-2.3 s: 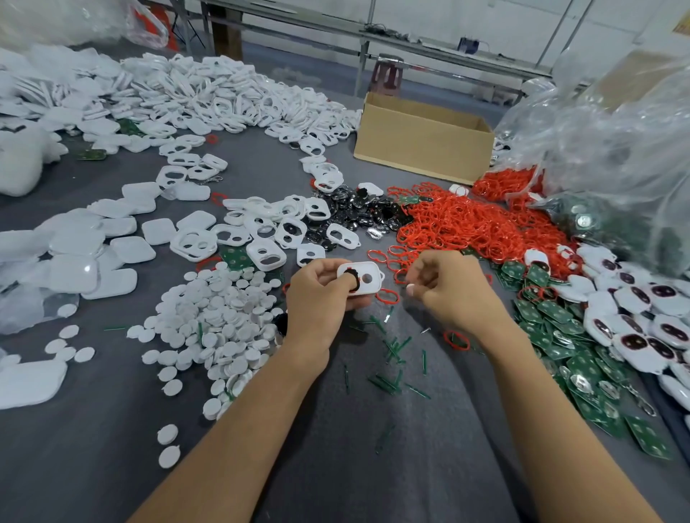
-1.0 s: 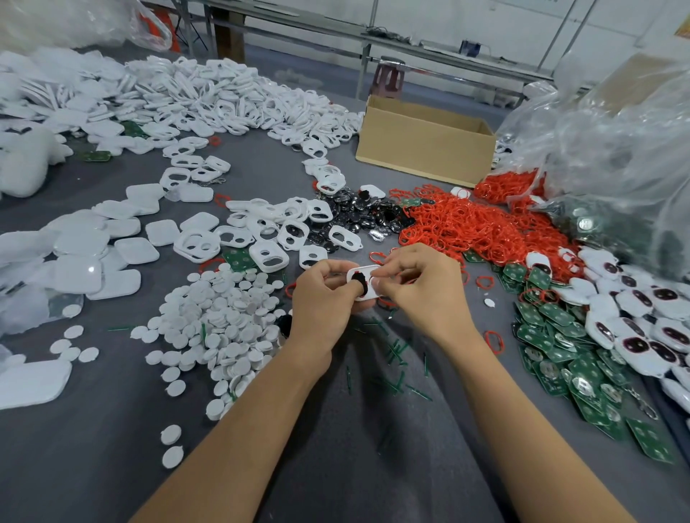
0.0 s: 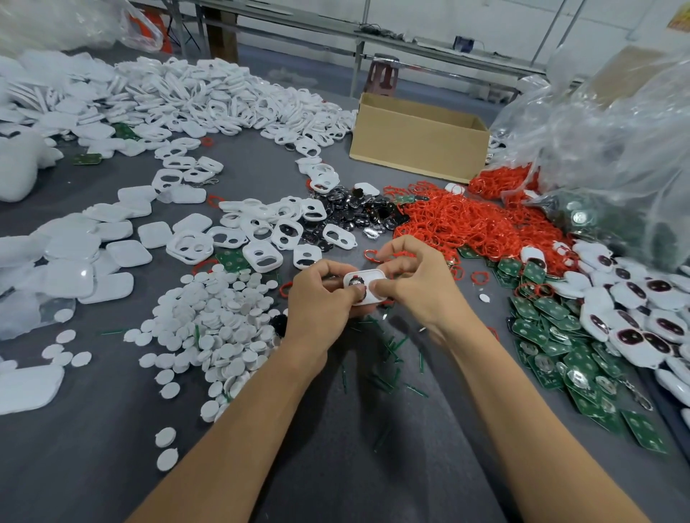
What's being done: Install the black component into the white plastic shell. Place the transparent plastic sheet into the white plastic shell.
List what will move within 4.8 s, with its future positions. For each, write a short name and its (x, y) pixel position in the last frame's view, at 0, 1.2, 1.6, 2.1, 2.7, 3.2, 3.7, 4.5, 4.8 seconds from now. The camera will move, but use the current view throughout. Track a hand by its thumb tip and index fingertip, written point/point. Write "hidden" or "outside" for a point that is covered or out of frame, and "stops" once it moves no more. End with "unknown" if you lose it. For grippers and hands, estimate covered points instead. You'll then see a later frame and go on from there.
white plastic shell with black insert: (364, 287) (378, 273) (380, 273) (377, 275) (371, 271) (370, 265) stops
transparent plastic sheet: hidden hidden hidden outside (342, 218) (373, 238) (374, 259) stops
left hand: (360, 290)/(357, 277) (381, 293)/(371, 271) (386, 289)/(368, 268) (386, 288)/(365, 269) (377, 281)/(366, 263) (381, 276)/(364, 252) (383, 276)/(372, 247) stops
right hand: (375, 292)/(378, 260) (357, 228)/(355, 212) (30, 348)/outside outside (351, 219)/(340, 204) (386, 242)/(385, 217) (383, 248)/(377, 237) (377, 249)/(375, 239) (387, 243)/(383, 235)

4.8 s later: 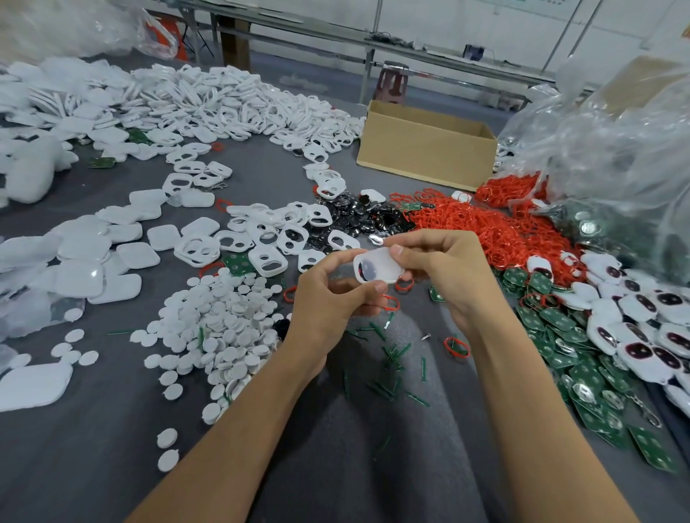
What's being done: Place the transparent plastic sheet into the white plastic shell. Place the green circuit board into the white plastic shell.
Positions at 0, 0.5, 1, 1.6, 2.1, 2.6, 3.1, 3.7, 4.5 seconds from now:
green circuit board: hidden hidden hidden hidden (515, 279) (464, 269) (395, 256) (379, 275) (368, 271)
right hand: (391, 251)/(387, 242) (386, 256)/(380, 248) (375, 262)/(380, 248) (441, 247)/(429, 246) (505, 280)/(523, 273) (535, 272)/(537, 278) (409, 252)/(407, 250) (387, 263)/(389, 262) (374, 273)/(380, 263)

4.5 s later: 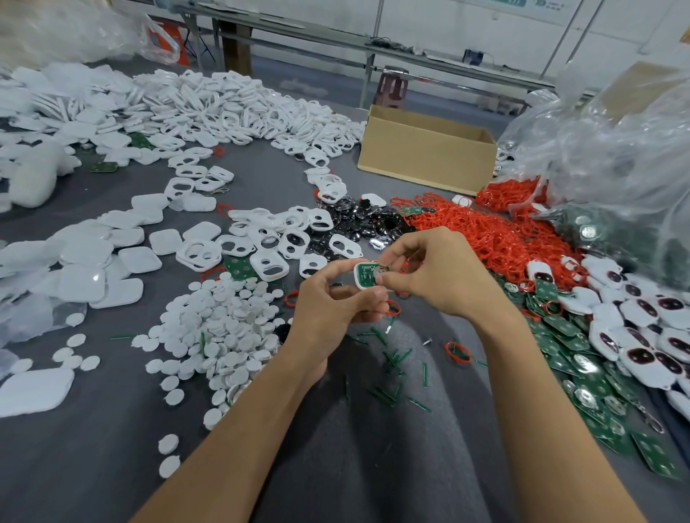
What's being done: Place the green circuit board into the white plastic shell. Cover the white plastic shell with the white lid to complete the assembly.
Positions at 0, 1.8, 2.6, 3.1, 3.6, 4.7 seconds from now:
white plastic lid: (139, 260) hidden (291, 217) (382, 225) (393, 279) (372, 272)
right hand: (375, 278)/(381, 268) (125, 270)/(125, 250) (317, 232)/(314, 222) (400, 215)/(394, 218) (388, 253)/(376, 270) (384, 283)/(367, 257)

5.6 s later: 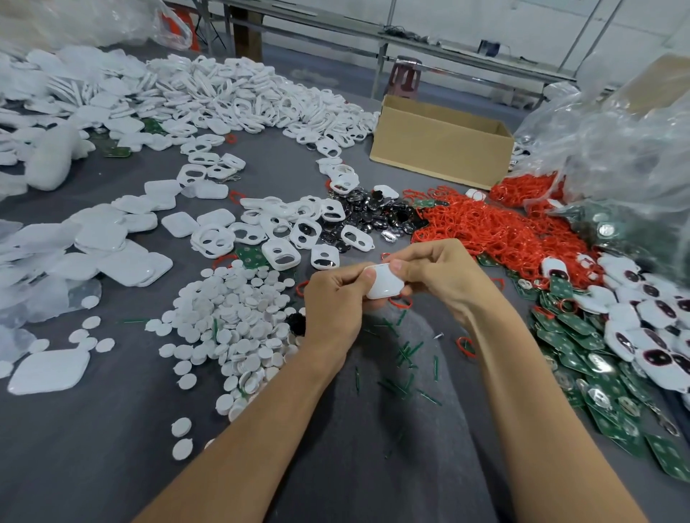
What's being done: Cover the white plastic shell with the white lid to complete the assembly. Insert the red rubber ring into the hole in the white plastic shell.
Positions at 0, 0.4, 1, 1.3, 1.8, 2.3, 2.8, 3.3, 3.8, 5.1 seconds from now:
white plastic shell with black insert: (383, 284) (370, 273) (372, 268) (362, 256) (378, 256) (377, 255) (542, 277) outside hidden hidden
white plastic lid: (383, 280) (369, 269) (371, 265) (359, 255) hidden hidden hidden hidden hidden hidden
white plastic shell with two holes: (357, 238) (357, 238) (357, 238) (357, 238) (357, 238) (357, 238) (357, 238) (357, 238) (357, 238) (364, 257)
left hand: (370, 271)/(380, 263) (351, 260)/(367, 259) (364, 268)/(368, 264) (359, 262)/(363, 239) (361, 268)/(363, 247) (364, 271)/(365, 243) (362, 274)/(369, 250) (361, 273)/(369, 256) (361, 279)/(377, 266) (354, 248)/(365, 247)
right hand: (389, 266)/(382, 265) (370, 257)/(364, 262) (376, 259)/(377, 269) (372, 232)/(370, 260) (385, 261)/(376, 250) (386, 258)/(376, 247) (552, 271)/(540, 252) outside (455, 275)/(446, 273) (422, 232)/(414, 235)

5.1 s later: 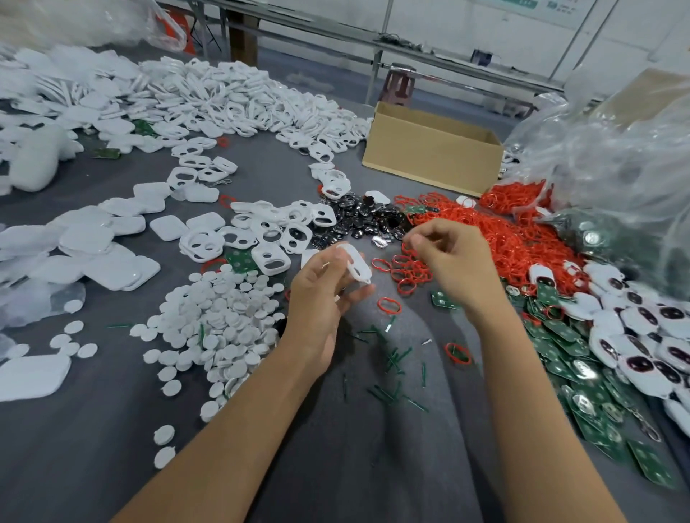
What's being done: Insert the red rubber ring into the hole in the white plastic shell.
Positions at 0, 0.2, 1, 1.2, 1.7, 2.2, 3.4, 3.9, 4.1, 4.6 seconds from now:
white plastic shell with two holes: (354, 262) (351, 264) (357, 293) (351, 289) (353, 290) (357, 291) (360, 277) stops
red rubber ring: (409, 245) (397, 279) (374, 268) (373, 265) (369, 264) (373, 267) (364, 266) stops
left hand: (344, 254)/(355, 253) (341, 256)/(351, 256) (377, 269)/(377, 270) (368, 266)/(369, 266) (366, 267)/(367, 267) (373, 265)/(374, 262) (360, 283)/(351, 247) (362, 266)/(359, 252) (354, 259)/(360, 253) (360, 261)/(367, 262)
right hand: (411, 239)/(403, 242) (398, 298)/(398, 286) (374, 278)/(379, 270) (374, 276)/(380, 264) (372, 259)/(373, 264) (368, 271)/(362, 243) (369, 273)/(371, 261) (369, 273)/(367, 263) (372, 274)/(368, 261) (376, 270)/(365, 257)

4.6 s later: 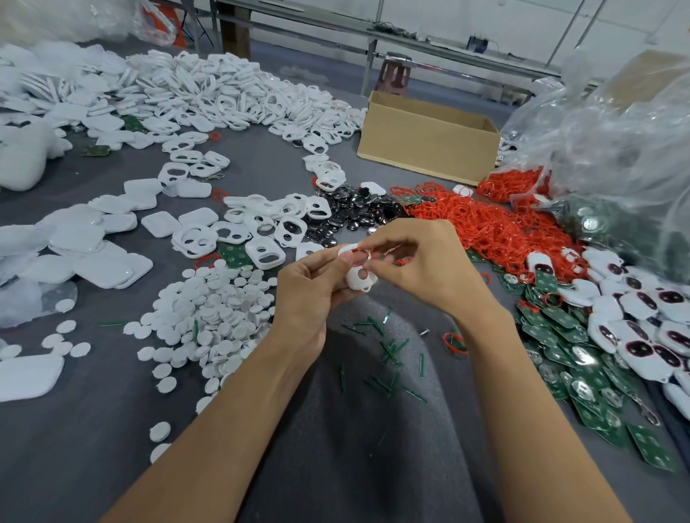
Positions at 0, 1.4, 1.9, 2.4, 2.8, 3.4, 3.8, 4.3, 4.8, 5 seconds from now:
white plastic shell with two holes: (358, 267) (344, 251) (359, 266) (359, 270) (351, 274) (345, 270) (369, 296) (363, 293) (353, 272) (356, 272)
red rubber ring: (359, 257) (347, 243) (360, 254) (359, 257) (349, 263) (345, 260) (371, 287) (366, 284) (353, 264) (356, 263)
black oval component: hidden hidden hidden hidden hidden hidden hidden (335, 238) (354, 265) (356, 264)
left hand: (354, 253)/(361, 253) (342, 244)/(343, 232) (355, 258)/(361, 246) (355, 256)/(357, 249) (344, 257)/(344, 248) (337, 256)/(343, 247) (362, 275)/(374, 277) (357, 274)/(366, 278) (345, 259)/(349, 251) (354, 261)/(356, 252)
right hand: (371, 261)/(360, 248) (356, 236)/(357, 235) (369, 257)/(358, 244) (366, 258)/(355, 253) (351, 254)/(351, 260) (353, 246)/(349, 256) (409, 244)/(393, 242) (332, 242)/(338, 237) (367, 259)/(353, 258) (358, 262)/(354, 257)

